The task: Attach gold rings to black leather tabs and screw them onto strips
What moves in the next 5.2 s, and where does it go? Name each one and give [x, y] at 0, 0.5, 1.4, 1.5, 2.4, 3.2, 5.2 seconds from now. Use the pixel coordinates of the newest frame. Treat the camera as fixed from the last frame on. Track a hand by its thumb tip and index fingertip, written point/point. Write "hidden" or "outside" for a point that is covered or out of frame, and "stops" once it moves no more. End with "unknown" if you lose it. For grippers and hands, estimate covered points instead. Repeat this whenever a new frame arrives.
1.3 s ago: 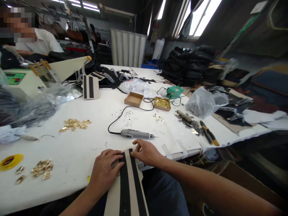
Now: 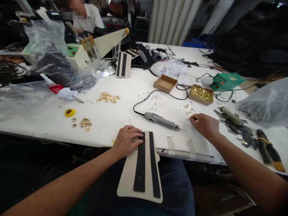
gray corded electric screwdriver: [162, 121] [162, 121] [162, 121] [162, 121] [161, 120] [166, 116] [161, 118]
small gold flat-head screw: [192, 118] [145, 137] [140, 136] stops
right hand: [192, 118]/[192, 120] [148, 136]/[148, 138] [141, 137]/[141, 138] [141, 137]/[142, 137] [152, 123]/[154, 120] [140, 118]/[146, 120] [134, 124]/[140, 125]

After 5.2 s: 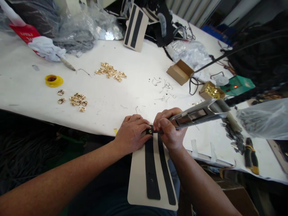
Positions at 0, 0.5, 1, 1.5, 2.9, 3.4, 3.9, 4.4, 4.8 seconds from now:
beige and black leather panel with strips and wrapped handle: [152, 169] [152, 168] [151, 167] [152, 164] [126, 165] [77, 197] [83, 180] [66, 190] outside
gray corded electric screwdriver: [191, 116] [199, 125] [182, 122] [182, 113] [182, 124] stops
gold ring fitting: hidden hidden hidden hidden hidden hidden [74, 102] [74, 137] [112, 214]
left hand: [151, 135]/[151, 129] [152, 135]/[151, 129] [148, 133]/[150, 130] [151, 137]/[151, 130] [100, 168]/[98, 152] [83, 179]/[85, 174] [77, 178]/[83, 170] [62, 191]/[65, 192] outside
right hand: [160, 119]/[164, 121] [164, 121]/[168, 126] [149, 123]/[156, 126] [154, 119]/[157, 123] [161, 167]/[157, 151] [61, 175]/[64, 162] [76, 109]/[74, 105] [66, 139]/[78, 134] outside/[113, 205]

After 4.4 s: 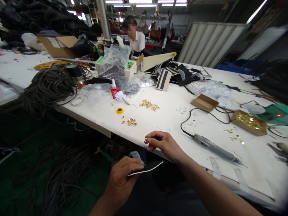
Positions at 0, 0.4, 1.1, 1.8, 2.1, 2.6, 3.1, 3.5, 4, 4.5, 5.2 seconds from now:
beige and black leather panel with strips and wrapped handle: [144, 170] [174, 196] outside outside outside [190, 192] [181, 174] [177, 172] [177, 174] [178, 166] [179, 171]
gold ring fitting: [146, 140] [179, 180] [213, 206] [214, 213] [210, 203] hidden hidden hidden hidden hidden hidden
small gold flat-head screw: hidden hidden hidden hidden hidden outside [182, 190] [176, 187] [175, 187] [177, 188] [180, 188]
left hand: [140, 171]/[145, 169] [159, 191]/[172, 192] [203, 215]/[209, 215] [194, 213]/outside [196, 203]/[212, 210] [195, 171]/[189, 168] [188, 149]/[183, 148] [183, 149]/[180, 144] [185, 149]/[187, 148] [183, 151]/[182, 149] [184, 150]/[185, 148]
right hand: [146, 140]/[146, 140] [182, 181]/[177, 179] [216, 207]/[210, 203] [217, 213]/[208, 213] outside/[207, 205] [203, 171]/[205, 181] [190, 148]/[192, 153] [186, 148]/[186, 152] [187, 149]/[187, 149] [236, 150]/[234, 148] [254, 151]/[249, 152]

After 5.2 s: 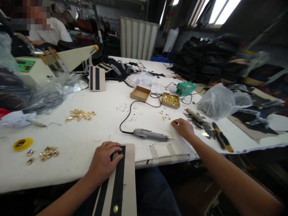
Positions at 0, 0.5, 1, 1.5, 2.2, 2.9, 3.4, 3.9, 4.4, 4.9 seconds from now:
beige and black leather panel with strips and wrapped handle: [116, 184] [116, 190] [114, 192] [114, 191] [115, 190] [116, 188] [116, 189] [116, 190] stops
gray corded electric screwdriver: [152, 135] [152, 135] [152, 135] [152, 135] [152, 135] [149, 135] [139, 128] [137, 128] [135, 131] [135, 131]
small gold flat-head screw: [172, 123] [172, 122] [119, 150] stops
right hand: [173, 123]/[172, 124] [173, 120]/[173, 122] [119, 151]/[119, 154] [120, 152]/[120, 154] [119, 151]/[122, 152] [144, 139]/[147, 131] [138, 132]/[135, 132] [113, 137]/[122, 141] [110, 141]/[117, 145] [109, 142]/[117, 143]

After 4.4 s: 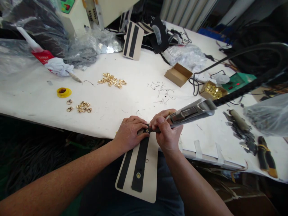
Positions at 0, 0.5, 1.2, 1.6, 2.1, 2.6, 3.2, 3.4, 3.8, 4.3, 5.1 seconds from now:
beige and black leather panel with strips and wrapped handle: [138, 163] [138, 163] [139, 160] [149, 163] [162, 190] [142, 201] [140, 158] [140, 165] [140, 170] [138, 170] [137, 178]
gray corded electric screwdriver: [184, 115] [181, 115] [162, 109] [174, 115] [177, 122] stops
gold ring fitting: hidden hidden hidden hidden hidden [145, 199] [150, 185] [151, 187] [150, 189] [150, 189] hidden
small gold flat-head screw: [138, 175] [138, 175] [138, 172] [150, 176] hidden hidden hidden hidden hidden hidden hidden
left hand: [148, 133]/[148, 128] [148, 132]/[148, 129] [148, 134]/[148, 126] [150, 135]/[150, 122] [153, 161]/[149, 143] [132, 189]/[141, 176] [142, 185]/[145, 177] [143, 182]/[144, 179] [139, 178]/[144, 170] [136, 174]/[141, 160] [129, 163]/[134, 146]
right hand: [157, 116]/[159, 123] [152, 117]/[157, 122] [149, 117]/[152, 121] [171, 118]/[173, 116] [175, 170]/[170, 166] outside [150, 187]/[154, 190] [151, 194]/[149, 190] [149, 194]/[150, 189] [156, 199]/[156, 194] [177, 189]/[178, 181]

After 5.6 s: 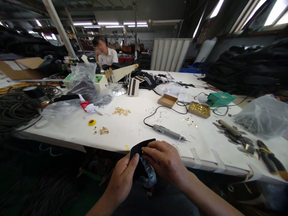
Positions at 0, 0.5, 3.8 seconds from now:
beige and black leather panel with strips and wrapped handle: [142, 162] [143, 162] [153, 72]
right hand: [145, 155]/[142, 150] [145, 156]/[147, 157] [154, 95]/[154, 95]

